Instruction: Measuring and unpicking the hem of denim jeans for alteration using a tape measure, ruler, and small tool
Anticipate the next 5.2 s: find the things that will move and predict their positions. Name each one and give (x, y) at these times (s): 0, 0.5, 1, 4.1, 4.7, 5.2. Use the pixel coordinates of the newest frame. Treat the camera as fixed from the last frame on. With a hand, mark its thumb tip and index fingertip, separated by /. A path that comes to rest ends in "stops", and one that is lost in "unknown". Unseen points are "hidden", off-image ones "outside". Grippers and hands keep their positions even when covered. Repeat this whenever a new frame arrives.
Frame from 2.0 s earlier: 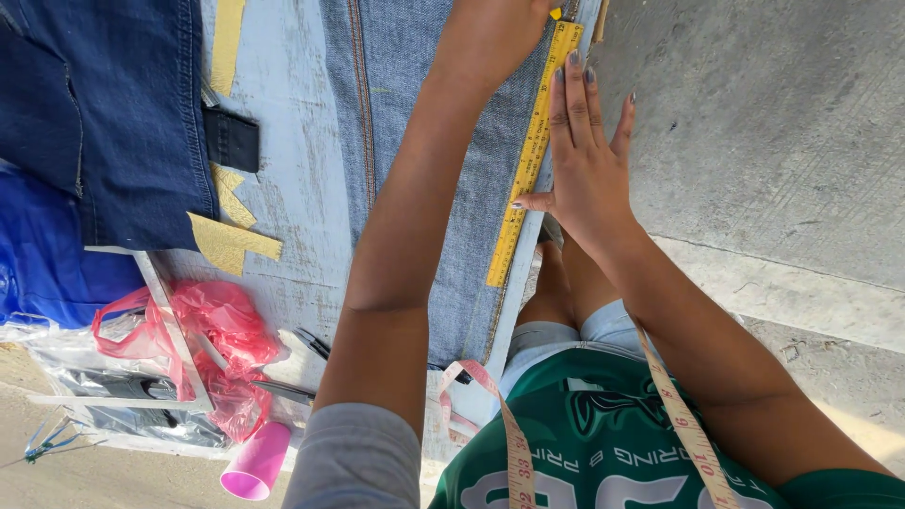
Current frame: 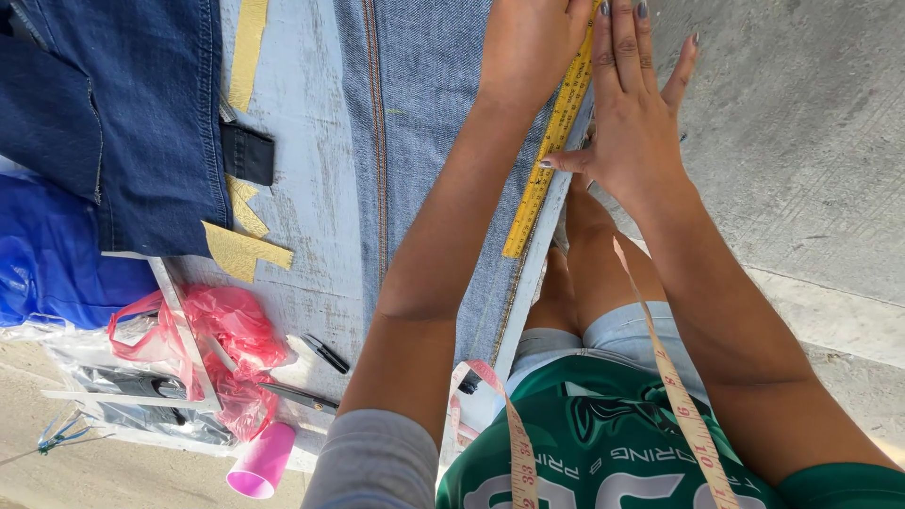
yellow ruler: (556, 127) (562, 112) (307, 367) stops
yellow marking crayon: hidden (529, 148) (530, 216) hidden (104, 113) (26, 146)
light blue inside-out jeans: (431, 113) (431, 113) (431, 113) outside outside outside
right hand: (545, 161)/(605, 14) (543, 165)/(611, 14) (591, 145)/(601, 82) outside outside outside

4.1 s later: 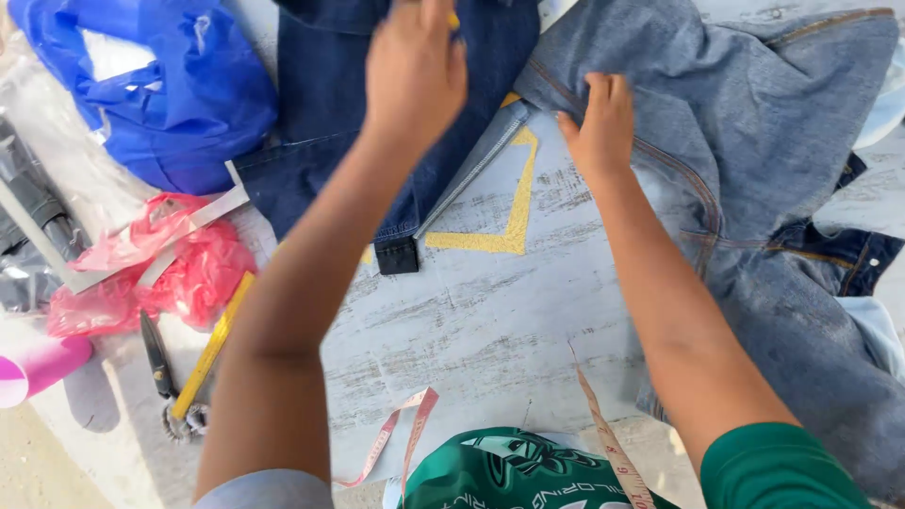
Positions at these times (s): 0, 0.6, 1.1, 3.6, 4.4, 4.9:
yellow marking crayon: hidden (344, 103) (322, 125) hidden hidden hidden
light blue inside-out jeans: (735, 177) (713, 253) (723, 237) outside (669, 403) (669, 332)
small black thread snips: hidden hidden hidden hidden outside (422, 439)
right hand: (568, 111)/(587, 82) (640, 415)/(650, 412) (566, 177)/(602, 158) outside outside (548, 431)/(545, 404)

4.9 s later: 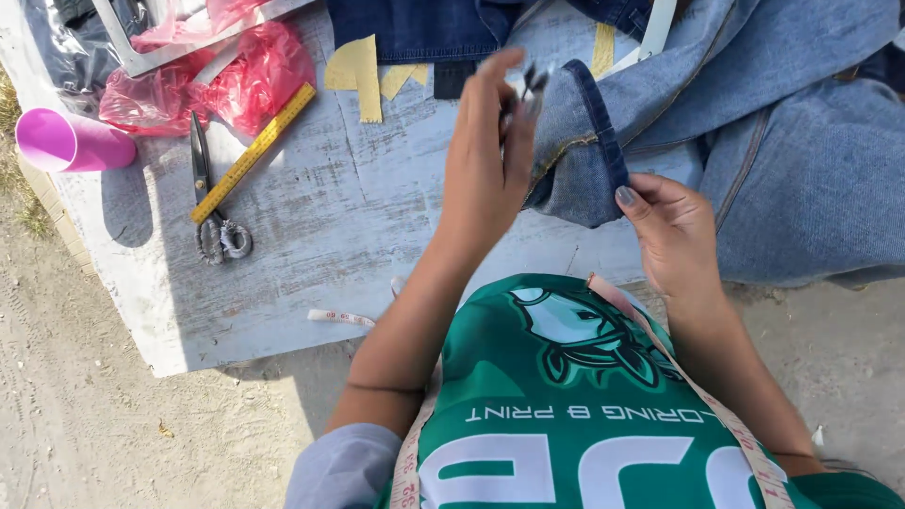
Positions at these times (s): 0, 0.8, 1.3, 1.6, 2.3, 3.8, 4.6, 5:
light blue inside-out jeans: (749, 127) (682, 147) (670, 143) (670, 141) (660, 137) (670, 134) (689, 133) (685, 130)
small black thread snips: (523, 96) (574, 240) (573, 234) (562, 227) (561, 238) (566, 235) (569, 231) (564, 244)
left hand: (525, 107)/(521, 62) (583, 243)/(573, 216) (584, 233)/(574, 217) (575, 229)/(565, 207) (573, 237)/(562, 211) (572, 237)/(564, 215) (586, 240)/(571, 212) (582, 246)/(572, 213)
right hand: (621, 197)/(618, 176) (615, 221)/(606, 203) (608, 223)/(596, 223) (615, 222)/(600, 212) (608, 218)/(598, 214) (606, 218)/(598, 212) (602, 218)/(599, 217) (612, 218)/(601, 207)

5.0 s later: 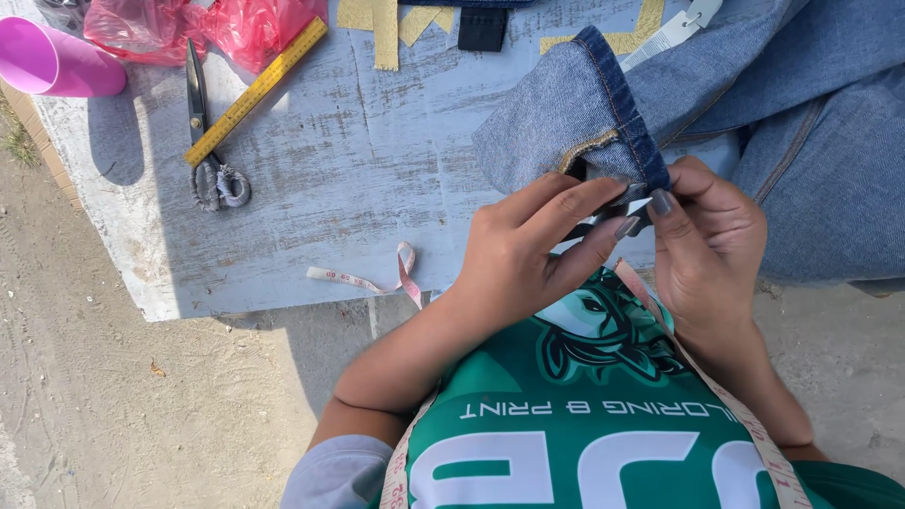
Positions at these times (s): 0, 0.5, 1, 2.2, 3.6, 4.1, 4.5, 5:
light blue inside-out jeans: (764, 99) (753, 101) (755, 100) (768, 97) (761, 105) (748, 99) (735, 106) (728, 114)
small black thread snips: (601, 219) (607, 212) (579, 208) (600, 183) (568, 157) (554, 203) (553, 206) (553, 222)
left hand: (621, 223)/(617, 185) (610, 217)/(607, 183) (604, 213)/(610, 185) (603, 191)/(605, 169) (580, 149)/(584, 155) (559, 206)/(561, 193) (566, 206)/(565, 193) (577, 222)/(561, 177)
right hand: (654, 195)/(643, 181) (645, 199)/(639, 184) (638, 198)/(635, 189) (634, 199)/(622, 183) (618, 178)/(604, 179) (620, 180)/(609, 174) (599, 198)/(598, 188) (605, 225)/(596, 207)

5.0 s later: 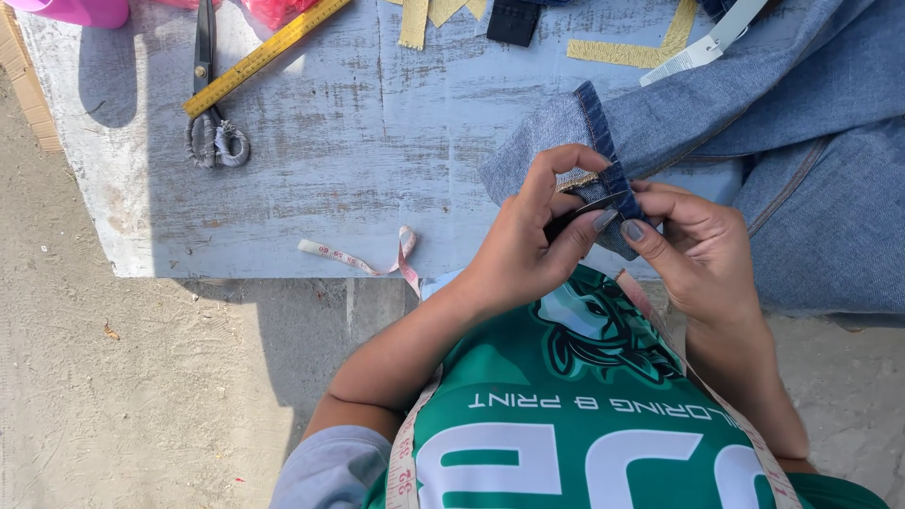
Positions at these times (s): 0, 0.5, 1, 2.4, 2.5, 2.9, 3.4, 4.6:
light blue inside-out jeans: (771, 127) (769, 127) (764, 130) (766, 133) (766, 135) (783, 129) (782, 126) (739, 129)
small black thread snips: (583, 213) (574, 232) (561, 237) (554, 188) (579, 187) (587, 170) (563, 123) (546, 203)
left hand: (607, 217)/(597, 170) (594, 235)/(572, 214) (579, 239)/(559, 210) (597, 208)/(557, 140) (619, 219)/(586, 132) (600, 186)/(617, 104) (583, 155)/(590, 87) (560, 203)/(542, 197)
right hand: (625, 226)/(618, 207) (624, 246)/(610, 231) (623, 260)/(609, 242) (609, 229)/(615, 220) (626, 225)/(619, 224) (606, 204)/(616, 223) (597, 188)/(604, 203) (588, 175)/(590, 180)

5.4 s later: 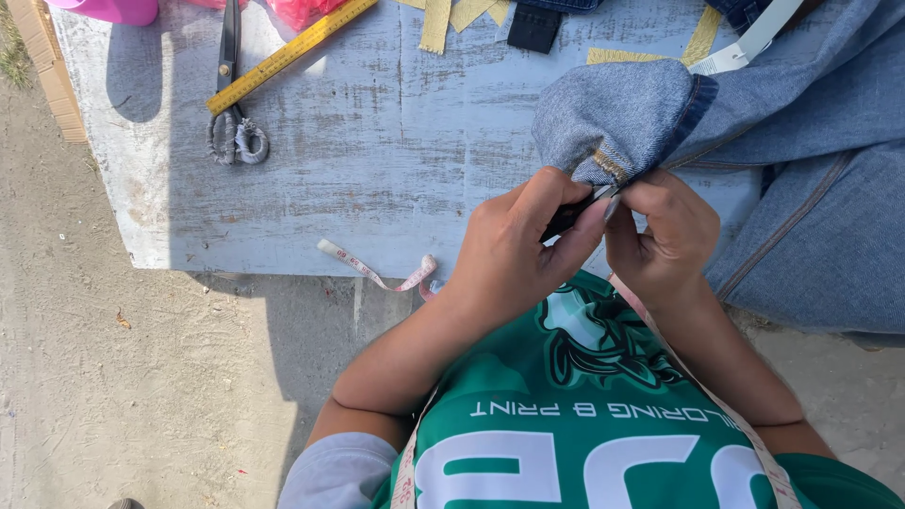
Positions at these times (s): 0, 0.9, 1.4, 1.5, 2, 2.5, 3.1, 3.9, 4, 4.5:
light blue inside-out jeans: (785, 141) (796, 134) (788, 144) (792, 145) (789, 148) (788, 152) (786, 158) (770, 154) (768, 154) (762, 154)
small black thread snips: (577, 211) (598, 201) (593, 209) (584, 212) (562, 216) (526, 209) (475, 147) (589, 186) (592, 207) (581, 210)
left hand: (599, 202)/(581, 196) (622, 203)/(604, 183) (610, 203)/(595, 197) (612, 202)/(595, 198) (587, 220)/(566, 212) (570, 215)/(545, 219) (505, 125)/(502, 145) (588, 209)/(583, 169) (589, 224)/(585, 199) (582, 216)/(578, 206)
right hand: (605, 192)/(611, 197) (630, 183)/(631, 188) (623, 187)/(627, 190) (624, 187)/(625, 192) (618, 200)/(623, 206) (579, 194)/(593, 227) (601, 194)/(594, 222) (608, 192)/(602, 192) (602, 200)/(600, 203) (604, 202)/(599, 203)

